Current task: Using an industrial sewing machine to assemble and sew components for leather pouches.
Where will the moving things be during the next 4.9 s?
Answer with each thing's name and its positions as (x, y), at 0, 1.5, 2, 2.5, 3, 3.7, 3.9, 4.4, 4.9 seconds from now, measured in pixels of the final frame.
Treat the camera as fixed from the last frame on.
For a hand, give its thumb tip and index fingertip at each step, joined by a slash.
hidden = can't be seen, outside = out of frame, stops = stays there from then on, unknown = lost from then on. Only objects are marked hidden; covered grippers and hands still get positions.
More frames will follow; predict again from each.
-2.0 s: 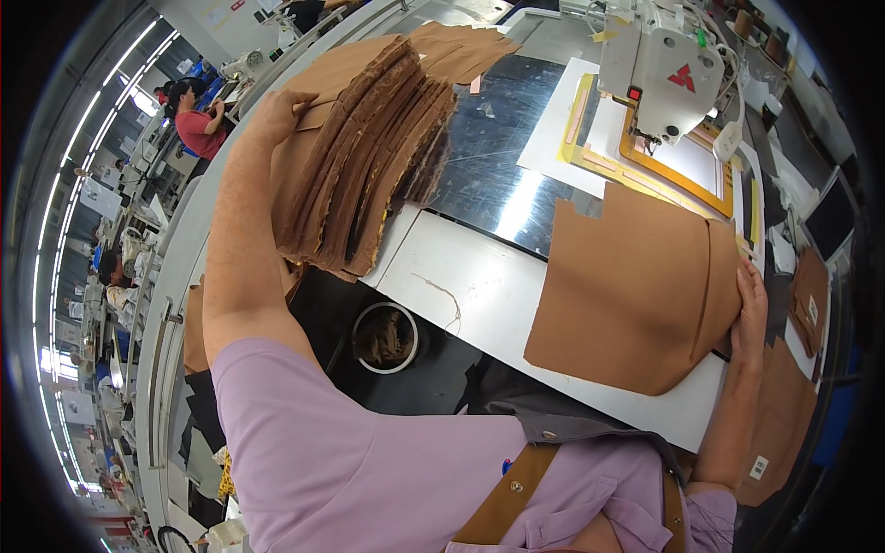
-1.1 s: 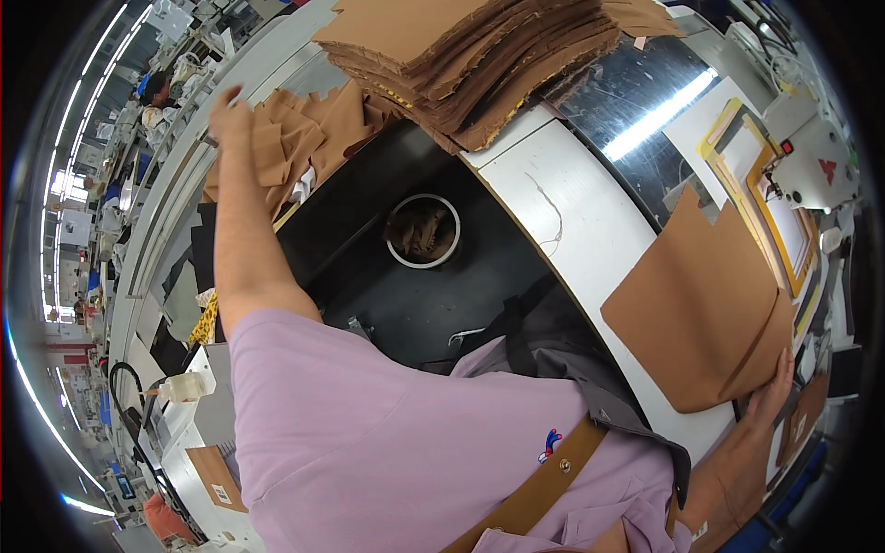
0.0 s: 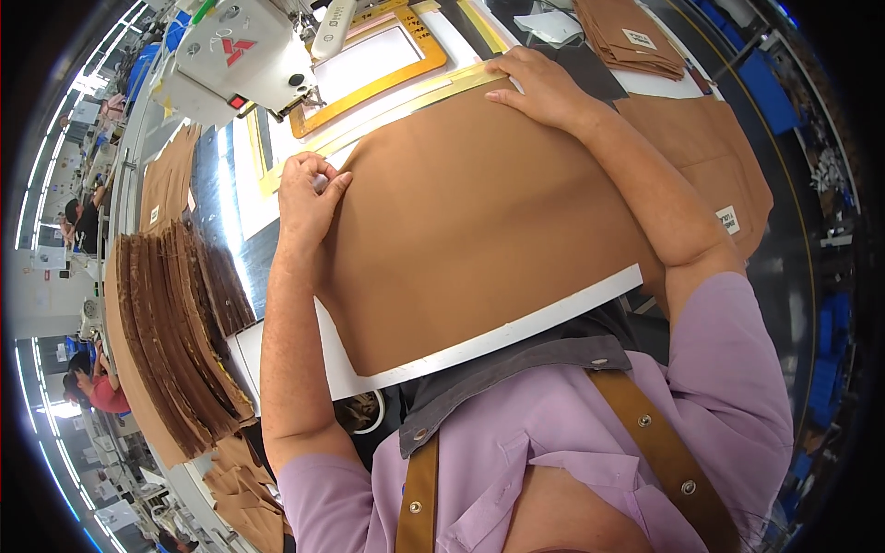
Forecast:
large brown fabric panel: (477, 228) (412, 133) (387, 95) (372, 70) (360, 79) (356, 84) stops
left hand: (344, 177)/(329, 178) (263, 117)/(255, 110) (249, 136)/(237, 124) (317, 202)/(280, 169) (324, 197)/(280, 169) (309, 204)/(280, 170) (308, 202)/(280, 170) (303, 203)/(276, 170) (297, 199)/(271, 166)
right hand: (494, 88)/(497, 72) (417, 16)/(424, 15) outside (509, 101)/(498, 60) (517, 95)/(502, 55) (516, 93)/(502, 60) (515, 92)/(503, 59) (520, 89)/(506, 55) (522, 92)/(511, 59)

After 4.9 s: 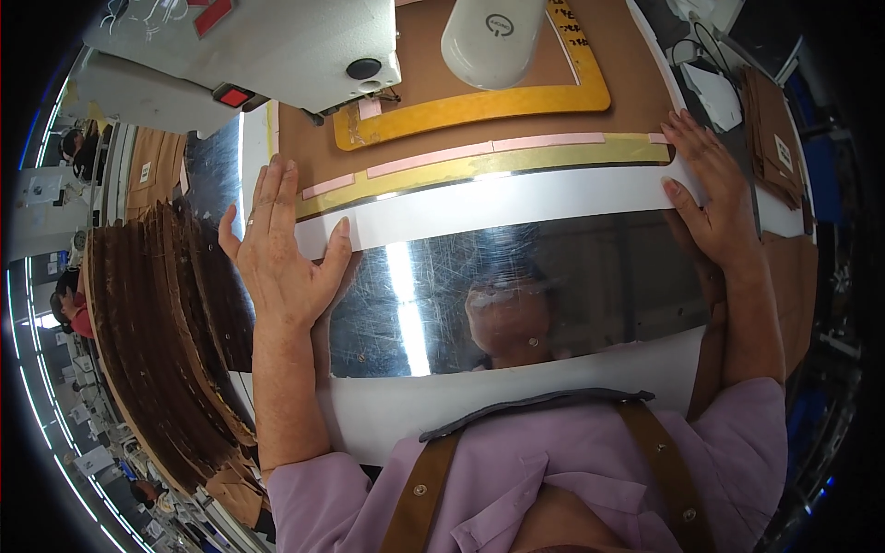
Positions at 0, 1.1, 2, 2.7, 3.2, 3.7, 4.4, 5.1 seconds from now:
large brown fabric panel: (449, 77) (484, 76) (494, 72) stops
small brown pocket piece with white BIMBA Y LOLA label: hidden hidden (793, 143) (808, 158) (603, 292) (580, 274) (501, 104) (463, 77)
left hand: (332, 223)/(297, 167) (323, 221)/(290, 168) (304, 202)/(273, 160) (373, 212)/(353, 172) (530, 212)/(525, 196) (482, 182)/(471, 183) (318, 81)/(315, 79) (347, 47)/(344, 45)
right hand: (668, 178)/(669, 125) (663, 176)/(668, 129) (736, 141)/(739, 133) (767, 162)/(770, 149) (558, 240)/(561, 191) (519, 203)/(524, 184) (456, 43)/(457, 39) (502, 12)/(506, 10)

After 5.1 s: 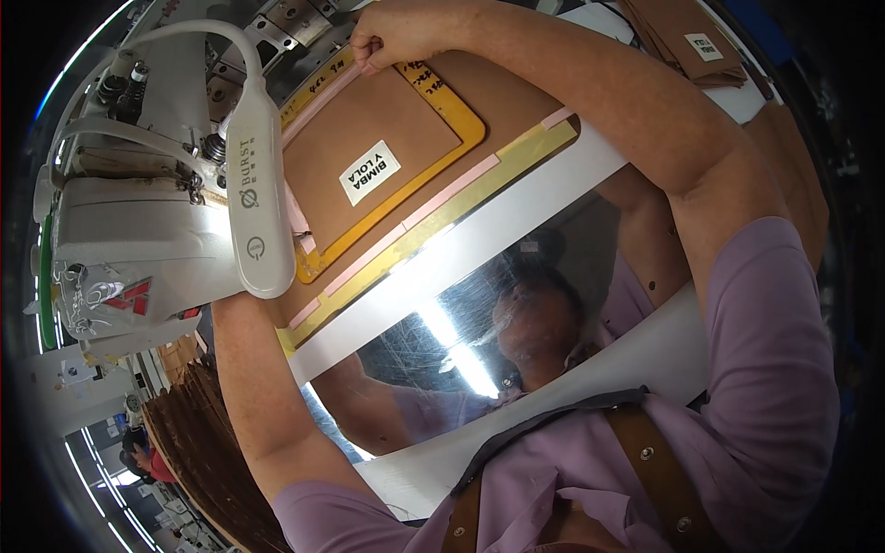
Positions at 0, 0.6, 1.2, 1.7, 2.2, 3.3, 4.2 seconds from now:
small brown pocket piece with white BIMBA Y LOLA label: (362, 156) (359, 151) (357, 151) (356, 158) (356, 159) (350, 183) (348, 166)
left hand: (260, 182)/(259, 179) (260, 184)/(259, 181) (271, 160)/(264, 159) (275, 157)/(269, 154) (265, 169)/(259, 162) (337, 280)/(308, 246) (349, 263)/(324, 236)
right hand: (359, 78)/(363, 73) (367, 62)/(370, 57) (371, 70)/(375, 63) (299, 180)/(293, 151) (300, 168)/(296, 147) (311, 197)/(289, 148) (317, 212)/(285, 148)

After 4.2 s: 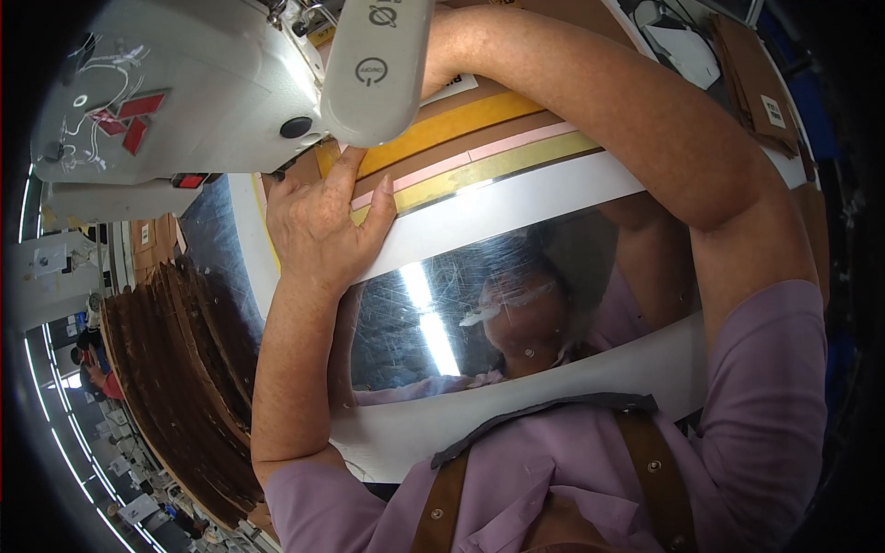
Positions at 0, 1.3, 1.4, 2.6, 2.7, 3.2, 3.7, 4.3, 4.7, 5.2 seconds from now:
small brown pocket piece with white BIMBA Y LOLA label: (440, 72) (484, 177) stops
left hand: (383, 184)/(365, 147) (453, 187)/(377, 125) (453, 186)/(377, 124) (466, 222)/(391, 162) (479, 238)/(395, 165) (496, 304)/(408, 221) (485, 339)/(426, 263) (434, 213)/(397, 156) stops
right hand: (359, 124)/(342, 53) (370, 119)/(345, 50) (369, 118)/(344, 49) (359, 86)/(346, 72) (365, 93)/(345, 81) (410, 132)/(379, 109) (413, 182)/(382, 147) (514, 176)/(514, 116) (526, 158)/(526, 102) (519, 172)/(537, 103)

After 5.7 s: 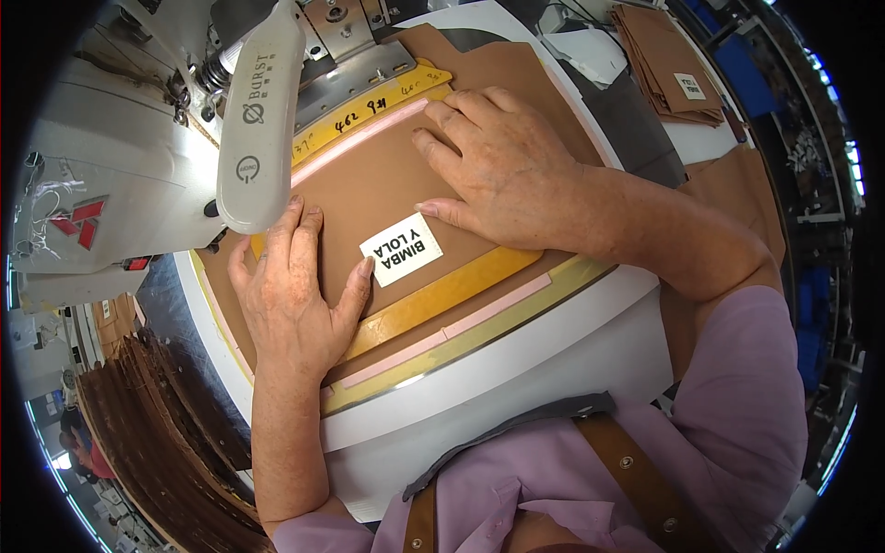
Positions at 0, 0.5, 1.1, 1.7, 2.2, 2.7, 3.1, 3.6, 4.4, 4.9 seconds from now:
left hand: (356, 262)/(310, 210) (354, 262)/(310, 209) (367, 264)/(320, 199) (378, 262)/(336, 195) (377, 260)/(335, 196) (354, 273)/(318, 208) (334, 285)/(299, 221) (331, 282)/(286, 204) (325, 258)/(287, 204) (398, 205)/(395, 154)
right hand: (431, 201)/(433, 139) (446, 128)/(449, 117) (444, 156)/(442, 126) (398, 194)/(394, 146) (406, 188)/(393, 143) (391, 197)/(384, 150) (388, 202)/(379, 182) (405, 214)/(399, 165) (428, 223)/(406, 163) (457, 222)/(448, 188)

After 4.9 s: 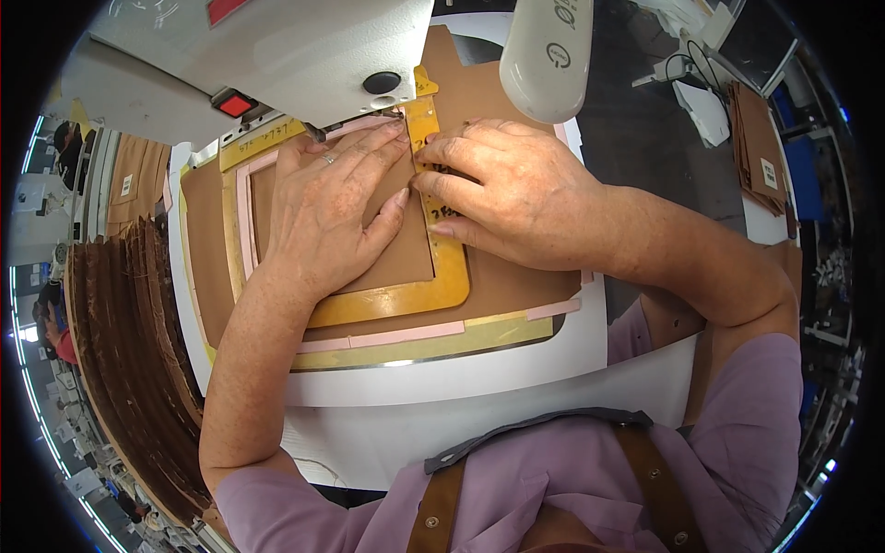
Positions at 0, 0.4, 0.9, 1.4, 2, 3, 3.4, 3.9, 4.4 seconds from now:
left hand: (390, 195)/(402, 141) (384, 205)/(389, 146) (387, 225)/(384, 151) (371, 208)/(369, 142) (356, 221)/(356, 172) (340, 218)/(341, 169) (339, 211)/(343, 157) (326, 188)/(329, 150) (302, 229)/(311, 184)
right hand: (441, 231)/(443, 193) (439, 303)/(426, 270) (440, 306)/(419, 273) (415, 301)/(403, 272) (413, 295)/(387, 265) (379, 302)/(370, 276) (378, 290)/(360, 269) (365, 256)/(339, 234) (350, 213)/(334, 175)

